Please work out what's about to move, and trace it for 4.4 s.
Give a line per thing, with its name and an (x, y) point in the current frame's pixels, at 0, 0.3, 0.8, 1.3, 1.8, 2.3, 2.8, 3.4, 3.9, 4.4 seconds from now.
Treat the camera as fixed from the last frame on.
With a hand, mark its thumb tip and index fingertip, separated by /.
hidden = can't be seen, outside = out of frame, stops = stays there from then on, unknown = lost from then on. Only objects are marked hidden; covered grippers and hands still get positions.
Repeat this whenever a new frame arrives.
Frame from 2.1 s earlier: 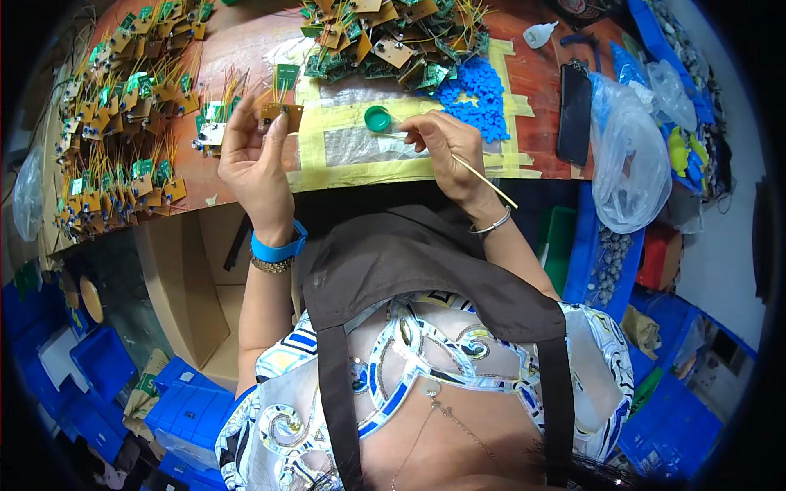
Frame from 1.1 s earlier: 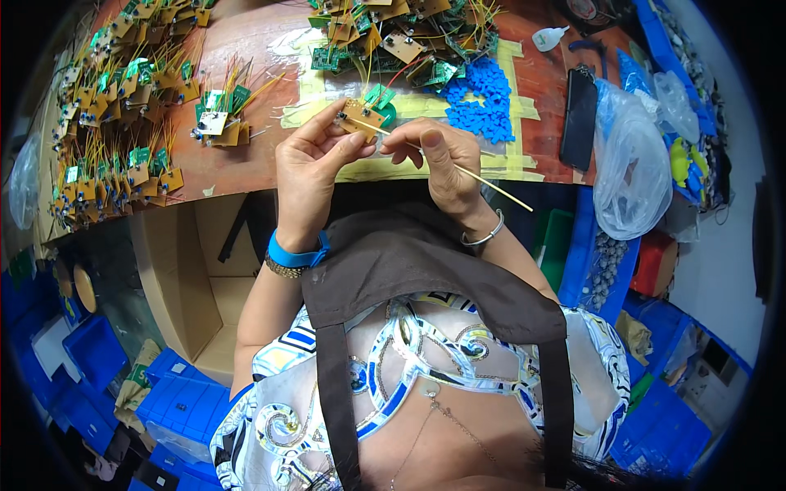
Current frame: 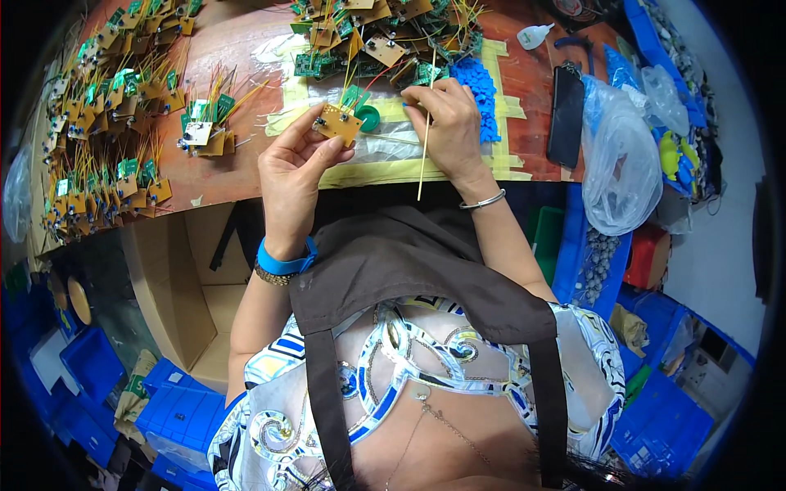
thin wooden stick: (426, 125) (429, 138) (395, 147) (396, 145) (396, 149) (430, 145) (457, 163) (443, 161) (426, 163) (460, 131)
brown circuit board with wired green board: (338, 124) (350, 128) (354, 135) (356, 139) (339, 137) (258, 132) (193, 134) stops
brown circuit board with wired green board: hidden hidden hidden hidden hidden hidden (279, 82) (330, 121) (348, 123) (337, 123)
small blue cap: (405, 103) (381, 109) (355, 129) (351, 132) hidden hidden hidden hidden hidden hidden
left hand: (340, 140)/(328, 104) (349, 141)/(340, 110) (355, 144)/(351, 117) (360, 147)/(357, 116) (317, 132)/(327, 115) (204, 121)/(188, 108) (282, 86)/(276, 58) (322, 126)/(318, 105) (340, 135)/(334, 109) (334, 137)/(326, 108)
right hand: (412, 107)/(411, 96) (395, 117)/(395, 104) (368, 132)/(364, 122) (366, 135)/(364, 124) (362, 137)/(357, 121) (395, 119)/(392, 102) (436, 126)/(391, 113) (433, 124)/(388, 138) (401, 136)/(371, 142) (446, 101)/(451, 90)

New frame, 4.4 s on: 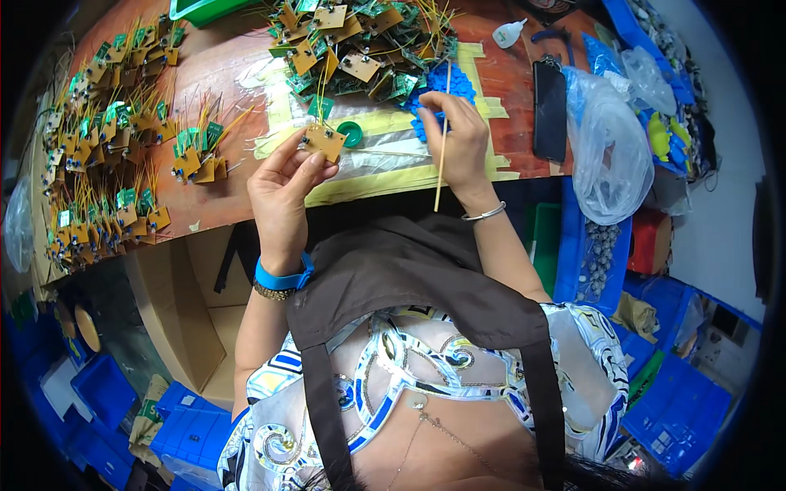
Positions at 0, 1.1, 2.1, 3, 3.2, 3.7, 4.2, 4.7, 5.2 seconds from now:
thin wooden stick: (443, 137) (421, 170) (381, 174) (459, 177) (530, 161) (454, 174) (422, 167) (409, 177) (400, 186)
brown circuit board with wired green board: (323, 141) (342, 143) (338, 153) (193, 160) stops
brown circuit board with wired green board: hidden hidden hidden hidden hidden (307, 55) (283, 131) (330, 145) (334, 145)
small blue cap: hidden (371, 133) (332, 147) hidden hidden hidden hidden hidden hidden
left hand: (319, 156)/(311, 128) (336, 156)/(330, 129) (339, 156)/(338, 133) (195, 161)/(184, 148) (290, 106)/(285, 85) (309, 51)/(293, 45) (278, 126)/(272, 109) (328, 159)/(319, 132) (329, 159)/(322, 132)
right hand: (427, 110)/(430, 98) (391, 129)/(393, 113) (348, 148)/(342, 135) (437, 124)/(433, 112) (506, 113)/(497, 102) (433, 143)/(397, 135) (390, 134)/(371, 145) (395, 150)/(357, 163) (365, 166)/(350, 166)

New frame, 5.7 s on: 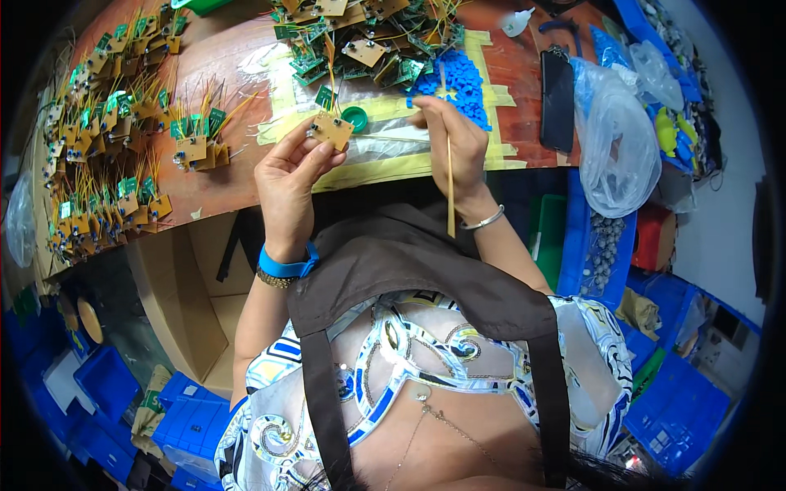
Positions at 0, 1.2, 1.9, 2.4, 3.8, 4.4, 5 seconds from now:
thin wooden stick: (450, 153) (430, 132) (404, 154) (404, 158) (245, 152) (241, 146) (236, 157)
brown circuit board with wired green board: (330, 131) (338, 134) (363, 140) (359, 147) hidden hidden hidden
bunch of wired circuit boards: (200, 145) (200, 145) (200, 145) (200, 145) (199, 138) (207, 125) (205, 122)
small blue cap: hidden (410, 102) (355, 134) (356, 136) hidden hidden hidden
left hand: (328, 143)/(319, 117) (336, 147)/(325, 119) (360, 151)/(360, 122) (357, 150)/(356, 123) (193, 141)/(167, 139) (206, 122)/(181, 121) (196, 120)/(189, 111)
right hand: (417, 119)/(414, 109) (419, 115)/(420, 101) (371, 142)/(367, 124) (373, 137)/(369, 117) (220, 158)/(212, 113) (215, 140)/(214, 115) (204, 142)/(205, 115)

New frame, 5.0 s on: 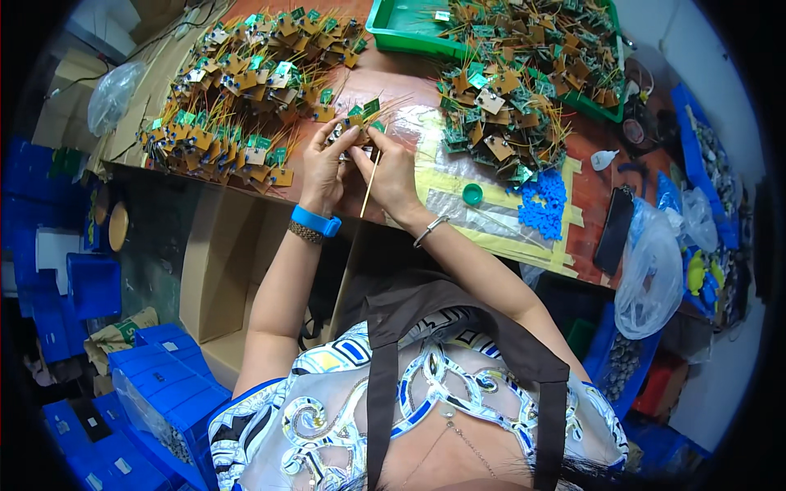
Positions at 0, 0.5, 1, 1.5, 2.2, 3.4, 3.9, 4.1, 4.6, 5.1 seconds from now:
thin wooden stick: (372, 176) (429, 153) (484, 187) (521, 197) (551, 208) (531, 234) (514, 236) (524, 234) (509, 225) (501, 236)
bunch of wired circuit boards: (359, 135) (273, 43) (264, 28) (263, 26) hidden hidden hidden hidden hidden hidden
brown circuit board with wired green board: hidden hidden hidden hidden hidden (405, 141) (414, 171) (432, 179) (455, 187) (459, 185)
left hand: (356, 129)/(348, 119) (271, 31)/(273, 33) (282, 22)/(265, 25) (276, 16)/(245, 10) (404, 65)/(396, 43) (404, 148)/(396, 126) (410, 168)/(408, 153) (424, 173)/(424, 158) (453, 194)/(449, 172) (455, 193)/(452, 169)
right hand: (355, 149)/(364, 130) (403, 112)/(415, 76) (468, 154)/(473, 125) (514, 153)/(523, 128) (548, 166)/(556, 144) (526, 202)/(498, 197) (503, 204)/(486, 210) (524, 206)/(489, 209) (511, 200)/(473, 202) (475, 210)/(472, 206)

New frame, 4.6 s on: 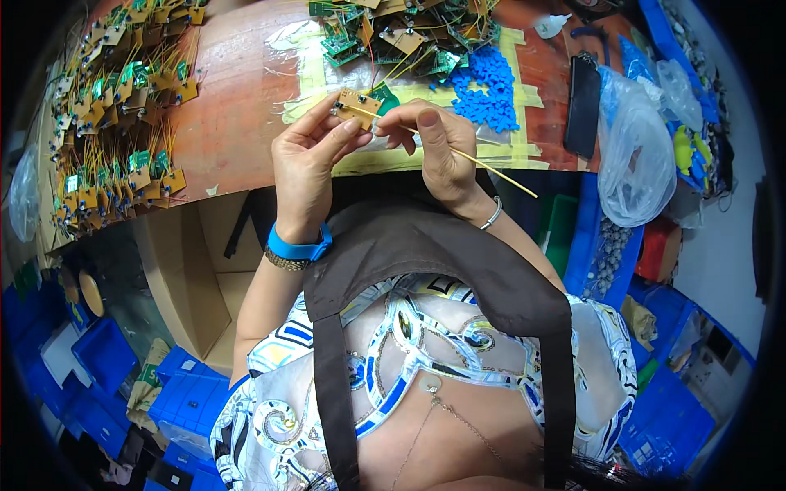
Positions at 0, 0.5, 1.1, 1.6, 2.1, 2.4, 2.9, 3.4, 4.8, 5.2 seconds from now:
thin wooden stick: (440, 145) (434, 160) (474, 124) (456, 125) (408, 127) (417, 125) (411, 131) (459, 114) (459, 142) (468, 139)
brown circuit board with wired green board: (357, 109) (362, 106) (359, 110) (365, 111) (364, 110) (365, 114) (365, 122) (266, 115) hidden (258, 124)
brown circuit board with wired green board: hidden hidden hidden hidden hidden hidden hidden hidden (280, 49) (351, 106)
small blue cap: hidden hidden hidden (413, 92) (357, 102) (364, 102) (356, 106) hidden hidden hidden
left hand: (355, 121)/(345, 93) (357, 120)/(347, 89) (355, 129)/(347, 94) (360, 124)/(351, 91) (366, 117)/(360, 89) (365, 119)/(364, 89) (356, 113)/(363, 92) (252, 115)/(255, 100) (268, 47)/(259, 30) (345, 116)/(338, 88)
right hand: (431, 113)/(383, 125) (387, 137)/(383, 132) (460, 92)/(461, 83) (418, 97)/(427, 87) (378, 114)/(375, 101) (380, 104)/(381, 89) (373, 108)/(373, 96) (412, 83)/(410, 69) (434, 109)/(412, 116) (460, 102)/(407, 118)

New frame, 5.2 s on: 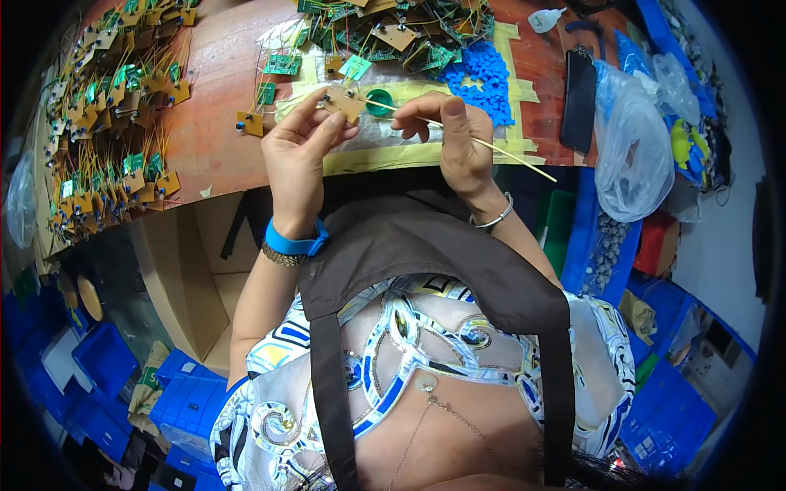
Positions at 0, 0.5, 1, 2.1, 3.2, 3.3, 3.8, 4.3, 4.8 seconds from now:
thin wooden stick: (462, 135) (439, 141) (504, 130) (463, 130) (419, 138) (417, 140) (436, 126) (449, 134) (447, 137)
brown circuit board with wired green board: (343, 104) (356, 107) hidden (369, 114) (376, 130) (374, 131) (230, 118) (228, 128) hidden
right hand: (453, 98)/(399, 116) (423, 108)/(382, 119) (490, 89)/(472, 89) (416, 117)/(423, 97) (383, 117)/(383, 104) (382, 118)/(382, 105) (394, 97)/(392, 82) (412, 101)/(401, 84) (420, 103)/(403, 116)

